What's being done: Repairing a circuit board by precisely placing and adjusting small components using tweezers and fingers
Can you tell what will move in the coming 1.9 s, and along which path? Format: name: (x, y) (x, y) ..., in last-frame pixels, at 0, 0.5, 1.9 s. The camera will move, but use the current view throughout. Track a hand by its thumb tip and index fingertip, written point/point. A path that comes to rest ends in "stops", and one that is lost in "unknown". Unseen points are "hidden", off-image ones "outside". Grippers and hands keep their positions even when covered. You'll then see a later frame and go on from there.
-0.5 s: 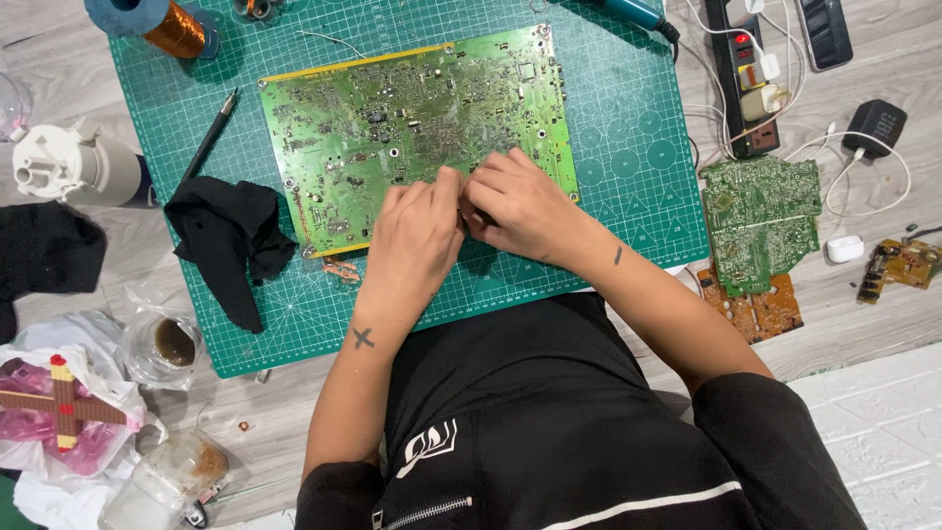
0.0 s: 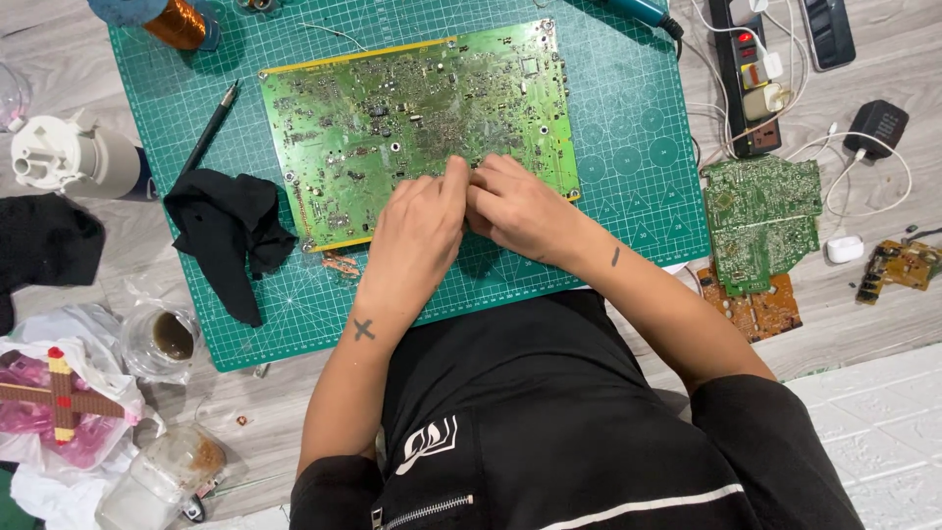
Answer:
black cloth: (230, 230) (230, 230) (337, 325)
left hand: (445, 210)/(460, 172) (446, 214)/(461, 177) (309, 329)/(321, 312)
right hand: (472, 205)/(475, 210) (471, 210)/(472, 211) (368, 309)/(343, 308)

